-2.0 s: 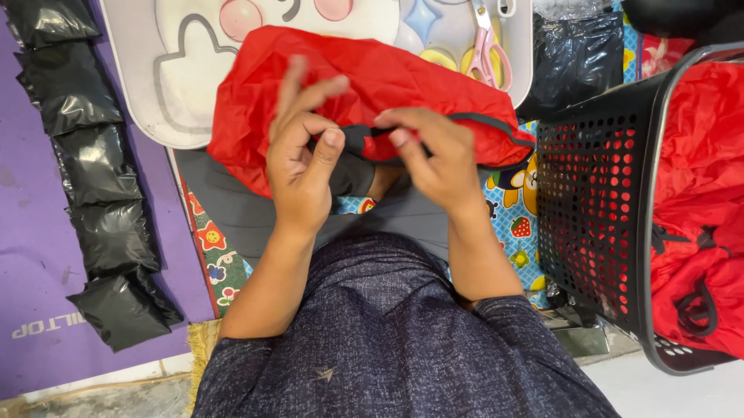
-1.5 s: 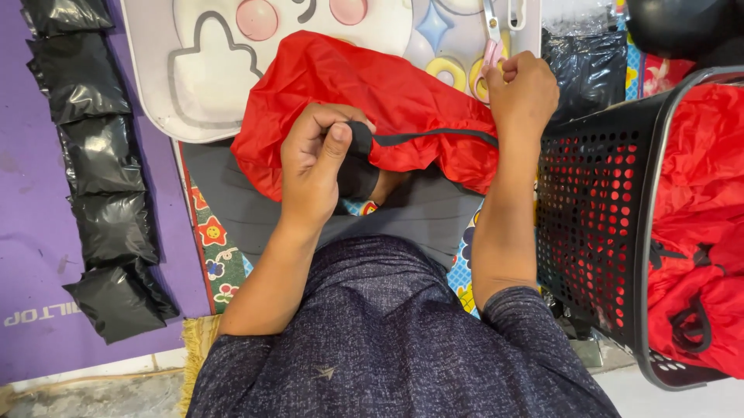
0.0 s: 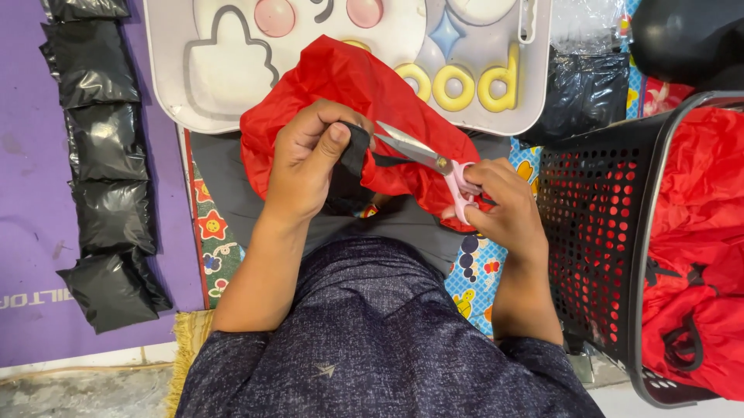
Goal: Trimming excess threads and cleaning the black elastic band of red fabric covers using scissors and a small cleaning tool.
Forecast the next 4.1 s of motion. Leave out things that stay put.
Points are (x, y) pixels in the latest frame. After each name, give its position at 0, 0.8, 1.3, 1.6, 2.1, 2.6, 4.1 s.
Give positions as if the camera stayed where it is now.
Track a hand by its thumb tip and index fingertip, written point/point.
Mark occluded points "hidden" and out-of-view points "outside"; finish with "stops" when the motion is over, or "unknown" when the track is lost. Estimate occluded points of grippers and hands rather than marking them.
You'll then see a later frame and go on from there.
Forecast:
red fabric cover with black elastic band: (363, 102) (366, 106) (363, 106) (362, 107) (367, 113) (368, 126) (355, 109)
pink-handled scissors: (444, 166) (439, 168) (437, 168) (445, 166) (432, 169) (436, 168) (432, 177)
right hand: (466, 200)/(457, 180) (460, 198)/(452, 179) (463, 185)/(456, 180) (447, 197)/(455, 184) (452, 197)/(444, 185) (445, 191)/(454, 185) (445, 201)/(447, 195)

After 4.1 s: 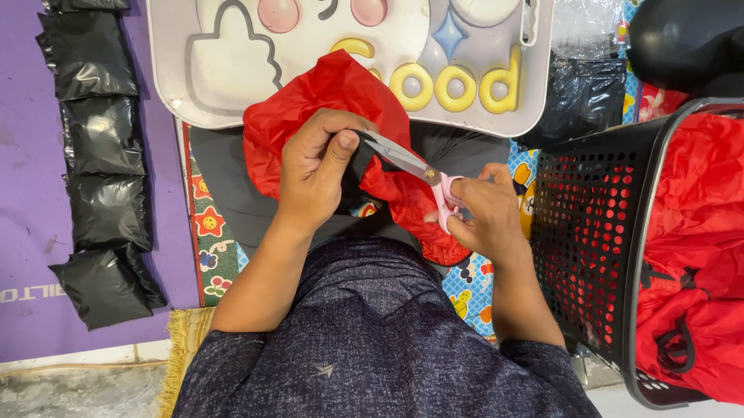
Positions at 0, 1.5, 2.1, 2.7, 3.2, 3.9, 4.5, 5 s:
red fabric cover with black elastic band: (360, 107) (374, 123) (379, 129) (381, 135) (375, 127) (392, 114) (437, 100) (430, 117)
pink-handled scissors: (435, 178) (443, 173) (529, 66) (521, 57) (527, 59) stops
left hand: (350, 130)/(369, 133) (347, 127)/(364, 137) (383, 154)/(372, 146) (397, 174)/(388, 157) (404, 176)/(389, 165) (392, 146)/(391, 181) (276, 85)/(271, 117) (247, 126)/(236, 109)
right hand: (447, 202)/(448, 196) (452, 190)/(460, 189) (516, 95)/(540, 91) (518, 87)/(533, 74) (441, 164)/(441, 129) (450, 171)/(456, 176) (561, 149)/(556, 159) (580, 141)/(587, 144)

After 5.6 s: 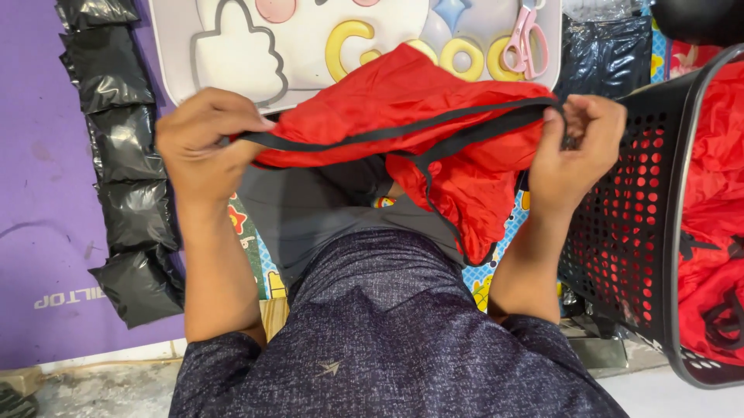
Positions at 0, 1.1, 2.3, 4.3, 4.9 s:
red fabric cover with black elastic band: (407, 116) (355, 134) (378, 124) outside outside
left hand: (265, 144)/(266, 125) (259, 118)/(258, 93) (260, 125)/(233, 90) outside (345, 8)/outside
right hand: (549, 115)/(572, 98) (409, 92)/(410, 98) (466, 101)/(450, 75) (476, 49)/outside (474, 47)/(493, 35)

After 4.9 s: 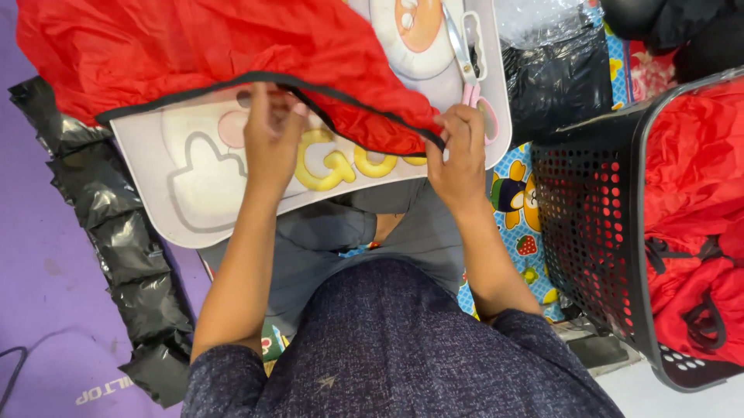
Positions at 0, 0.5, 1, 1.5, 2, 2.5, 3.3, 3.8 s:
red fabric cover with black elastic band: (221, 46) (237, 70) (213, 86) (211, 106) (231, 97) (236, 101) (257, 91) (257, 91)
pink-handled scissors: (470, 81) (470, 81) (470, 81) (470, 81) (470, 81) (474, 97) (500, 199) hidden
left hand: (303, 113)/(272, 76) (252, 114)/(233, 102) (260, 116)/(260, 103) (256, 121)/(237, 109) (216, 121)/(216, 109) (269, 138)/(282, 137) (286, 119)/(296, 106) (292, 115)/(310, 99)
right hand: (424, 130)/(438, 121) (425, 151)/(448, 151) (425, 154)/(424, 158) (432, 134)/(431, 135) (398, 113)/(403, 116) (445, 120)/(471, 100) (492, 203)/(509, 193) (484, 196)/(492, 185)

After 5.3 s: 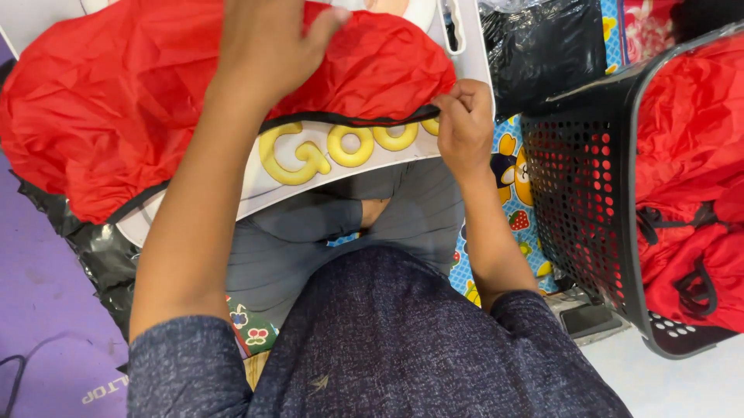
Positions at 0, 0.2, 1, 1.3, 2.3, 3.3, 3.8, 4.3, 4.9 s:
red fabric cover with black elastic band: (198, 99) (206, 100) (234, 95) (265, 99) (239, 90) (224, 96) (218, 102) (212, 108) (212, 110)
right hand: (445, 105)/(436, 101) (467, 117)/(458, 116) (420, 129)/(420, 112) (422, 135)/(424, 122) (439, 119)/(434, 121) (472, 178)/(466, 166) (471, 173)/(478, 168) (474, 182)/(475, 171) (528, 151)/(537, 155)

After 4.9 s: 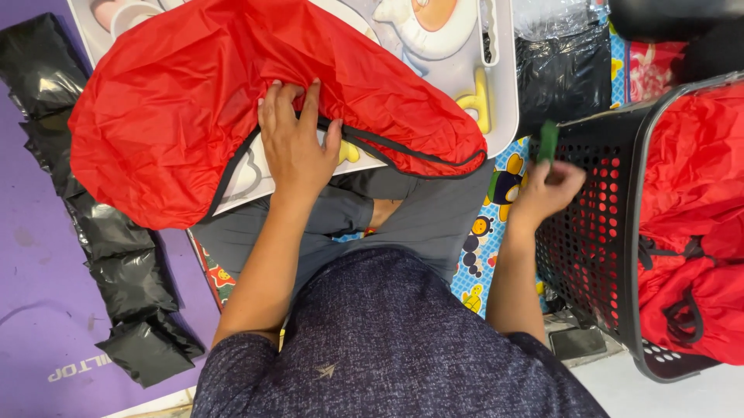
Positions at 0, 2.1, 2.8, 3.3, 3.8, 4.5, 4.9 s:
red fabric cover with black elastic band: (256, 75) (266, 60) (265, 60) (247, 57) (281, 84) (282, 75) (287, 63)
small green cleaning tool: (548, 143) hidden hidden (290, 79) (348, 122) (355, 57) (366, 17)
left hand: (337, 121)/(315, 83) (334, 120)/(301, 91) (333, 118)/(300, 89) (312, 133)/(301, 103) (140, 30)/(137, 29) (236, 105)/(237, 93) (273, 121)/(272, 102)

